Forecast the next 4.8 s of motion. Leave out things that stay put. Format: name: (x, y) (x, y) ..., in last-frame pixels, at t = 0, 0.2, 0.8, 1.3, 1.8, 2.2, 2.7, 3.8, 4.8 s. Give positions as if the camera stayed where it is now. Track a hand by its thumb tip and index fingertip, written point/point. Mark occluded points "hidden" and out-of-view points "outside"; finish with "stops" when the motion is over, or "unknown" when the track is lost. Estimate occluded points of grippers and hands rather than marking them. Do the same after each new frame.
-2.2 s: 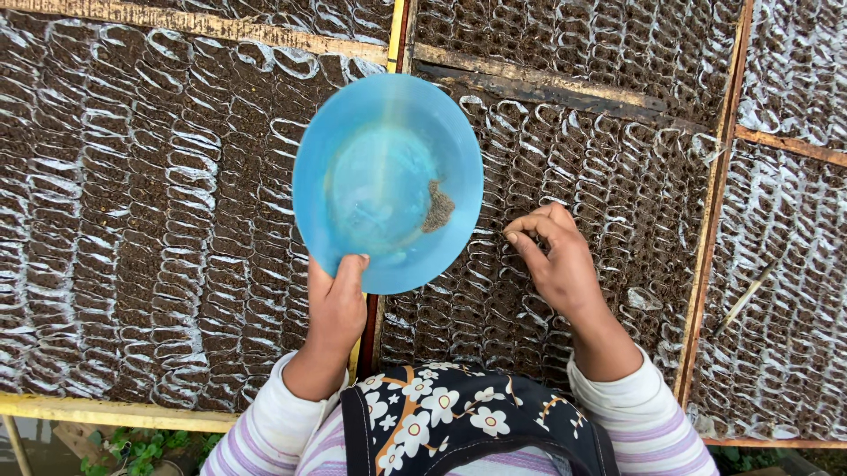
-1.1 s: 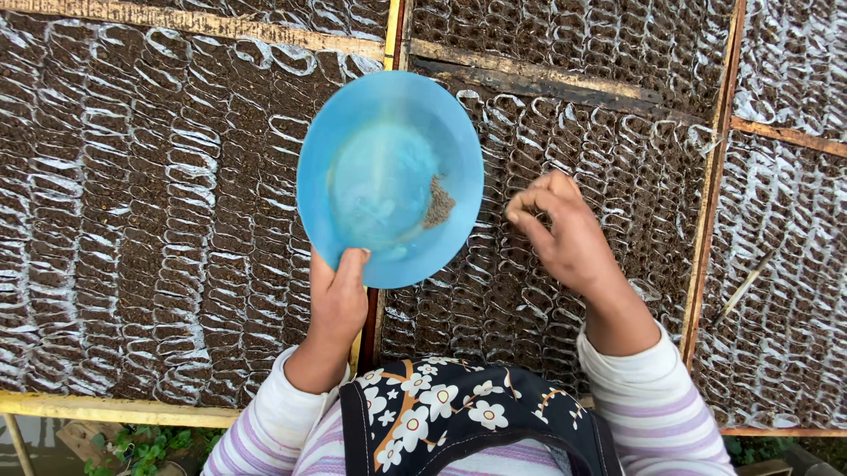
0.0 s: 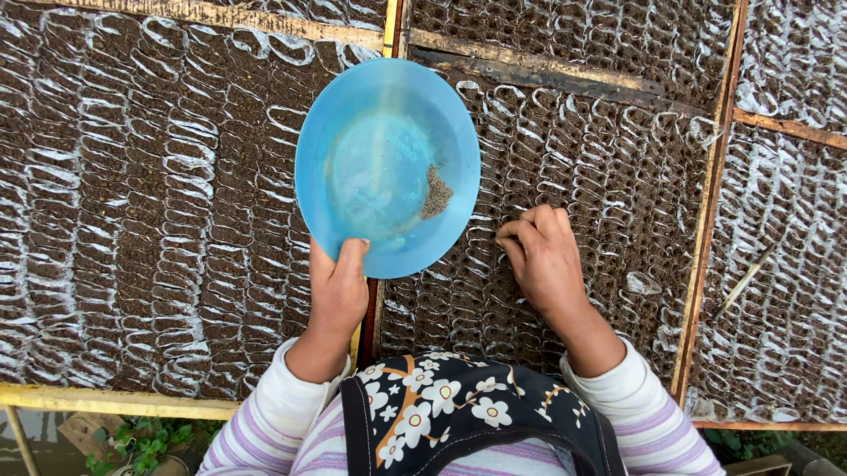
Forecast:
blue plastic bowl with seeds: (386, 169) (400, 175) (421, 192) (418, 186) (395, 169) (397, 170) (432, 194) (406, 176) (438, 200)
left hand: (358, 242)/(351, 210) (363, 246)/(361, 212) (377, 251)/(392, 218) (373, 253)/(382, 220) (359, 246)/(351, 210) (365, 245)/(357, 210) (383, 260)/(393, 230) (368, 249)/(366, 211) (388, 262)/(398, 220)
right hand: (501, 239)/(504, 235) (502, 223)/(504, 224) (461, 197)/(462, 198) (485, 195)/(488, 194) (502, 251)/(503, 245) (501, 249)/(503, 245) (479, 205)/(481, 200) (501, 269)/(502, 263) (483, 212)/(484, 206)

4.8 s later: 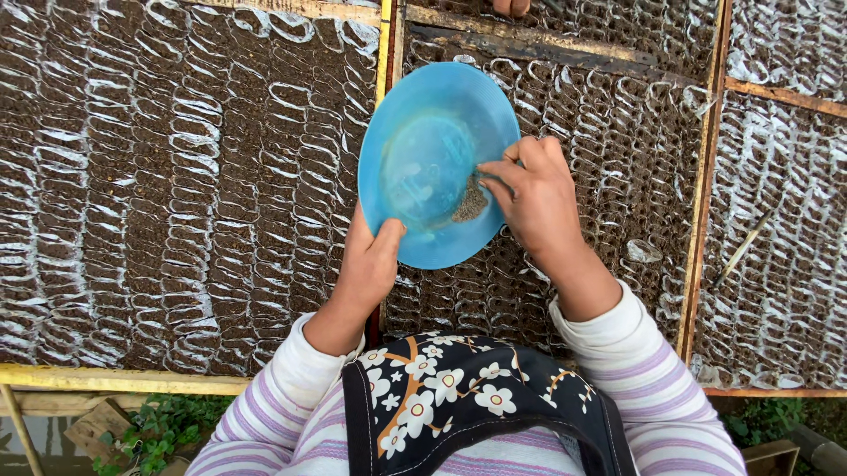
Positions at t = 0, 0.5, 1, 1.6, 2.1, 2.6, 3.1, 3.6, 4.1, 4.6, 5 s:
blue plastic bowl with seeds: (439, 165) (439, 168) (412, 145) (412, 145) (414, 145) (437, 162) (441, 168) (427, 154) stops
left hand: (392, 228)/(401, 188) (392, 226)/(402, 190) (377, 217)/(375, 186) (378, 217)/(376, 186) (380, 219)/(379, 186) (393, 225)/(400, 188) (394, 224)/(406, 189) (385, 221)/(389, 186) stops
right hand: (483, 178)/(484, 171) (481, 172)/(481, 175) (506, 243)/(505, 239) (500, 249)/(500, 244) (499, 258)/(499, 253) (487, 184)/(489, 181) (477, 175)/(483, 175) (508, 246)/(506, 243) (490, 274)/(490, 266) stops

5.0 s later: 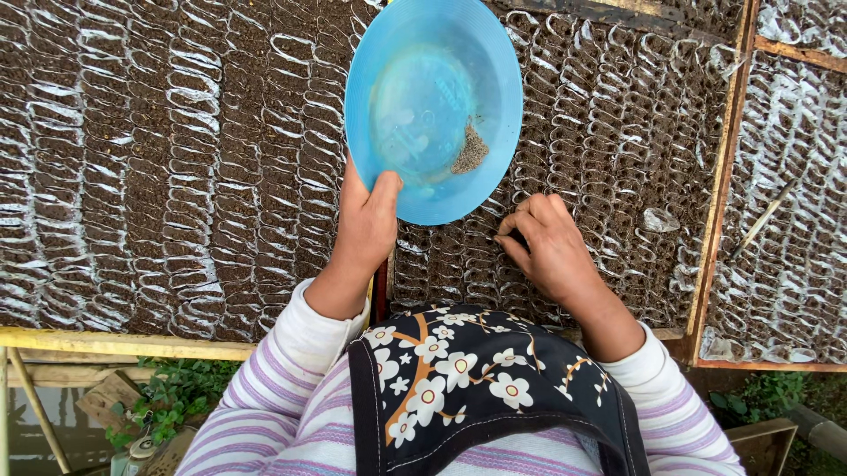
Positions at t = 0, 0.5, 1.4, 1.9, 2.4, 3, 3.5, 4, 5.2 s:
blue plastic bowl with seeds: (434, 108) (445, 115) (453, 122) (438, 117) (437, 117) (439, 119) (443, 121) (454, 124) (456, 128)
left hand: (389, 180)/(392, 144) (396, 181)/(404, 146) (393, 187)/(404, 145) (389, 180)/(395, 144) (391, 177)/(396, 138) (391, 183)/(397, 141) (395, 180)/(398, 135) (405, 182)/(413, 136) (408, 186)/(417, 148)
right hand: (503, 241)/(505, 233) (513, 216)/(510, 214) (510, 153)/(506, 154) (512, 245)/(508, 244) (503, 249)/(501, 244) (501, 252)/(500, 246) (508, 246)/(506, 243) (493, 152)/(508, 151) (498, 157)/(499, 152)

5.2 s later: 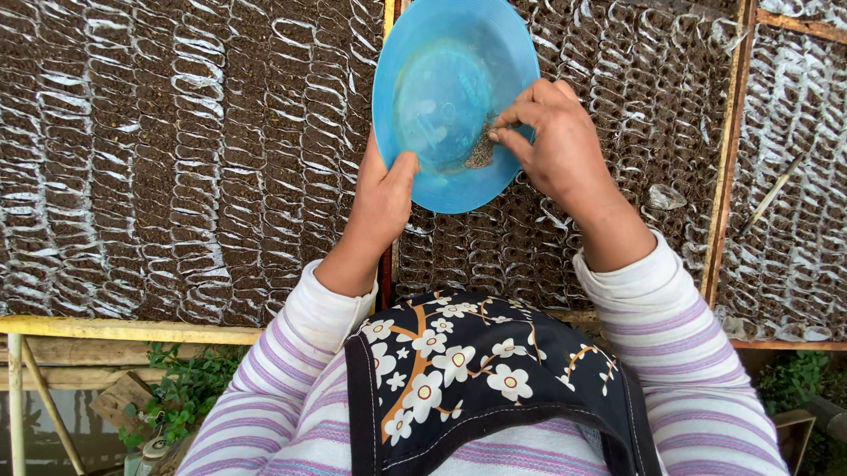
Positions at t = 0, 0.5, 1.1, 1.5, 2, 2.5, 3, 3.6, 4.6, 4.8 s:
blue plastic bowl with seeds: (455, 102) (449, 96) (447, 95) (445, 96) (448, 97) (460, 99) (440, 83) (428, 75) (478, 113) (485, 113)
left hand: (408, 163)/(417, 124) (403, 162)/(410, 122) (402, 157)/(402, 108) (403, 153)/(403, 104) (403, 155)/(408, 115) (409, 166)/(416, 126) (400, 152)/(389, 104) (389, 149)/(371, 114) (416, 178)/(426, 147) (430, 174)/(436, 136)
right hand: (498, 132)/(499, 127) (524, 203)/(521, 204) (496, 241)/(497, 236) (501, 237)/(500, 233) (513, 227)/(511, 226) (514, 110)/(501, 103) (581, 177)/(589, 178) (769, 193)/(781, 201) (515, 144)/(519, 144) (517, 144)/(527, 139)

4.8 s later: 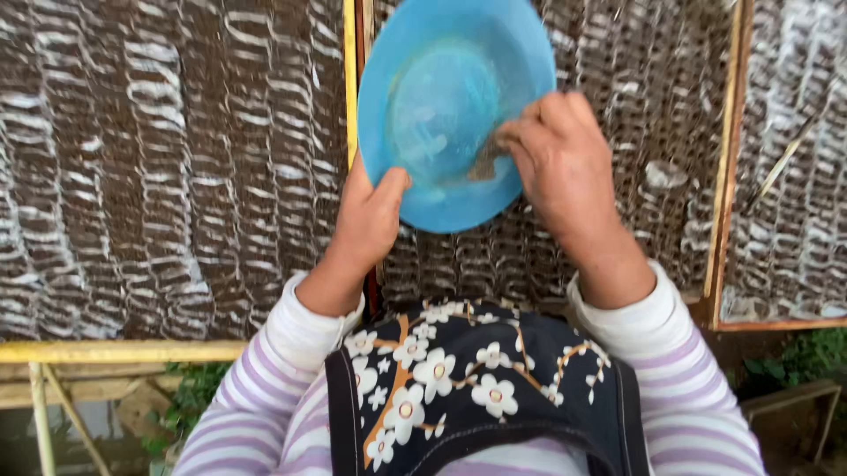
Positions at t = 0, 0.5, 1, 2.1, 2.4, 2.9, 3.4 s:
blue plastic bowl with seeds: (457, 107) (443, 101) (439, 98) (468, 121) (474, 124) (451, 111) (455, 111)
left hand: (403, 176)/(407, 135) (389, 169)/(392, 120) (389, 166)/(393, 129) (407, 185)/(417, 132) (412, 187)/(422, 135) (400, 175)/(410, 141) (401, 177)/(409, 130)
right hand: (492, 137)/(503, 131) (515, 215)/(513, 216) (496, 246)/(494, 243) (506, 164)/(509, 158) (511, 156)/(517, 152) (492, 262)/(490, 257) (491, 259)/(493, 253)

